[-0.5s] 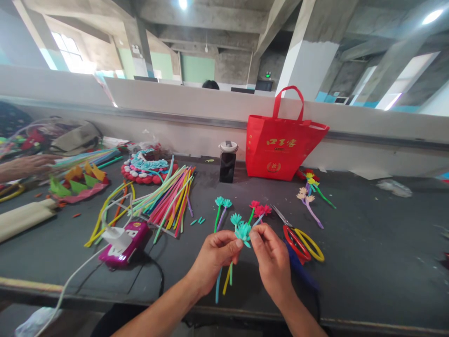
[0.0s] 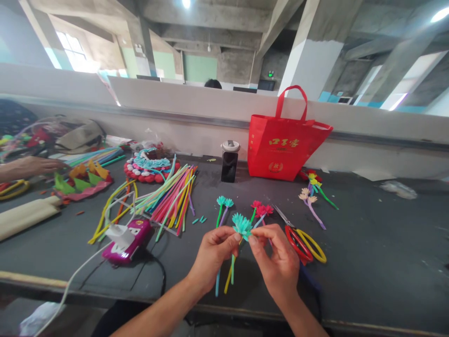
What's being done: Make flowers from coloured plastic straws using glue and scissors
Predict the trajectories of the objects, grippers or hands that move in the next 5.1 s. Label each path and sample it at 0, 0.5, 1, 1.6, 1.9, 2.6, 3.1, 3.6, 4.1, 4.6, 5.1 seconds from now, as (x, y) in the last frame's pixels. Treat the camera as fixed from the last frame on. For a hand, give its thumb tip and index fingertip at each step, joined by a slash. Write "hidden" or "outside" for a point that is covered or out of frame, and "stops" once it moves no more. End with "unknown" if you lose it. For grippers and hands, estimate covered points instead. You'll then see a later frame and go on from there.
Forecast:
left hand: (243, 235)/(240, 243) (244, 236)/(242, 241) (247, 240)/(245, 246) (243, 238)/(244, 251) (244, 240)/(247, 250) (244, 238)/(242, 248) (246, 242)/(243, 251) (246, 241)/(245, 250) (244, 240)/(245, 248) (244, 240)/(238, 248) (244, 239)/(241, 244)
right hand: (253, 238)/(252, 237) (251, 238)/(248, 239) (254, 235)/(253, 245) (255, 236)/(252, 245) (255, 234)/(253, 244) (253, 238)/(250, 242) (255, 238)/(254, 248) (256, 235)/(253, 243) (254, 237)/(252, 243) (253, 235)/(251, 240) (250, 237)/(249, 240)

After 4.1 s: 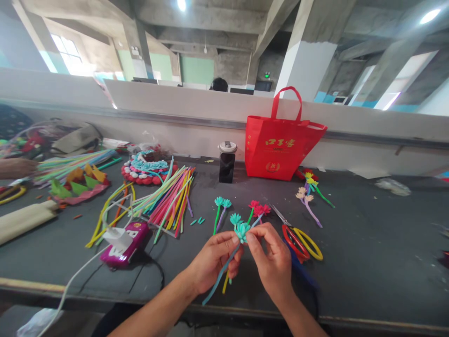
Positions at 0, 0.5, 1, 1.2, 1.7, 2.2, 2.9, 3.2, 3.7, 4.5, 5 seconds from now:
left hand: (241, 240)/(242, 248) (241, 240)/(235, 248) (241, 239)/(238, 244) (243, 241)/(239, 245) (243, 242)/(240, 247) (236, 233)/(233, 242) (240, 236)/(239, 245) (240, 238)/(237, 244) (241, 240)/(239, 247) (238, 239)/(235, 249) (241, 242)/(232, 253)

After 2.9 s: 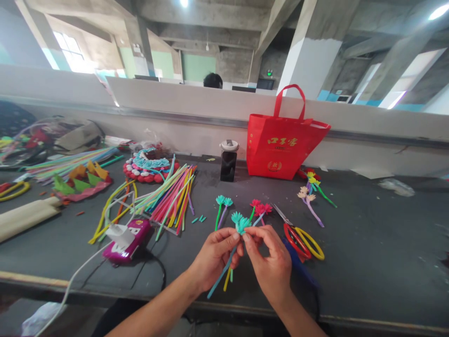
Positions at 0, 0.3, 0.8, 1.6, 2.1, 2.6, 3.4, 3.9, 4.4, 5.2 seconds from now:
left hand: (242, 234)/(241, 244) (241, 236)/(239, 242) (243, 238)/(240, 245) (239, 237)/(236, 247) (242, 240)/(233, 251) (240, 237)/(235, 250) (237, 233)/(228, 250) (242, 238)/(233, 251) (239, 234)/(231, 248) (244, 240)/(241, 250)
right hand: (249, 235)/(245, 234) (249, 235)/(246, 240) (249, 236)/(246, 242) (250, 236)/(248, 240) (251, 237)/(250, 244) (252, 236)/(250, 241) (247, 239)/(244, 242) (249, 239)/(247, 244) (248, 239)/(245, 238) (251, 240)/(249, 246)

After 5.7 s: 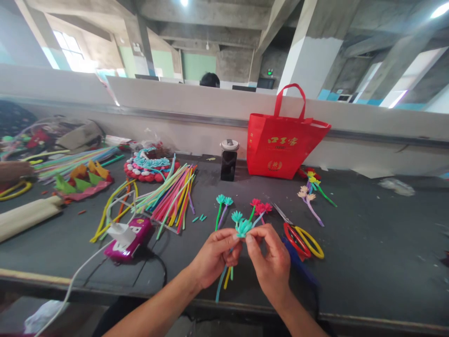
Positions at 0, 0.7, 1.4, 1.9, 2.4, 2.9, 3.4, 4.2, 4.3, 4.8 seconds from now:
left hand: (240, 236)/(240, 246) (242, 239)/(238, 246) (239, 233)/(236, 241) (241, 236)/(238, 243) (241, 236)/(237, 243) (241, 235)/(234, 246) (243, 238)/(237, 248) (240, 233)/(240, 236) (240, 234)/(241, 237) (243, 238)/(241, 240)

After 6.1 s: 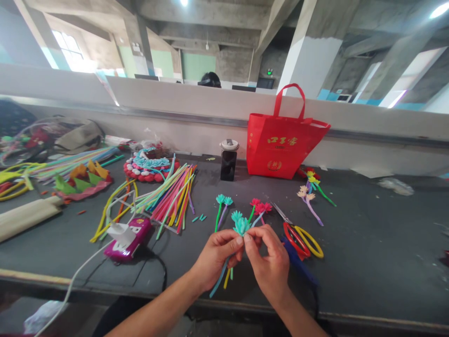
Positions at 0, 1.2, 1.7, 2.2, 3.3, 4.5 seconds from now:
teal straw flower with blue stem: (241, 227) (240, 225) (236, 223) (247, 232) (249, 235) (248, 231)
left hand: (244, 239)/(241, 251) (233, 232)/(241, 243) (234, 231)/(224, 244) (245, 240)/(247, 239) (248, 242)/(252, 238) (244, 234)/(246, 243)
right hand: (249, 236)/(247, 242) (258, 235)/(253, 233) (302, 228)/(304, 223) (260, 237)/(260, 221) (258, 233)/(252, 232) (262, 226)/(253, 223)

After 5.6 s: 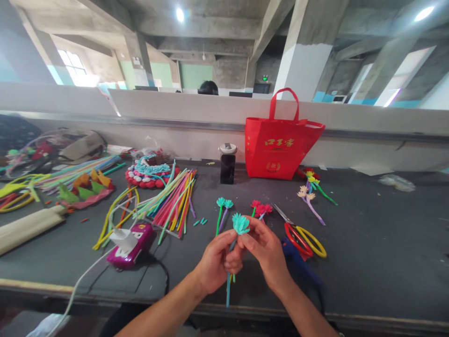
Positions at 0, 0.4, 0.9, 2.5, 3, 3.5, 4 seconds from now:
teal straw flower with blue stem: (241, 226) (243, 229) (238, 223) (214, 207) (214, 198) (213, 202) (250, 204)
pair of teal straw flowers with green and purple stems: (223, 209) (223, 209) (223, 209) (223, 209) (223, 209) (223, 203) (254, 212)
left hand: (236, 234)/(239, 248) (239, 235)/(240, 247) (236, 231)/(237, 239) (221, 213)/(219, 219) (221, 202)/(216, 205) (224, 211)/(218, 199) (246, 228)/(234, 204)
right hand: (242, 235)/(241, 223) (243, 236)/(243, 227) (241, 238)/(241, 224) (220, 253)/(220, 255) (222, 253)/(220, 262) (229, 247)/(225, 255) (246, 226)/(238, 224)

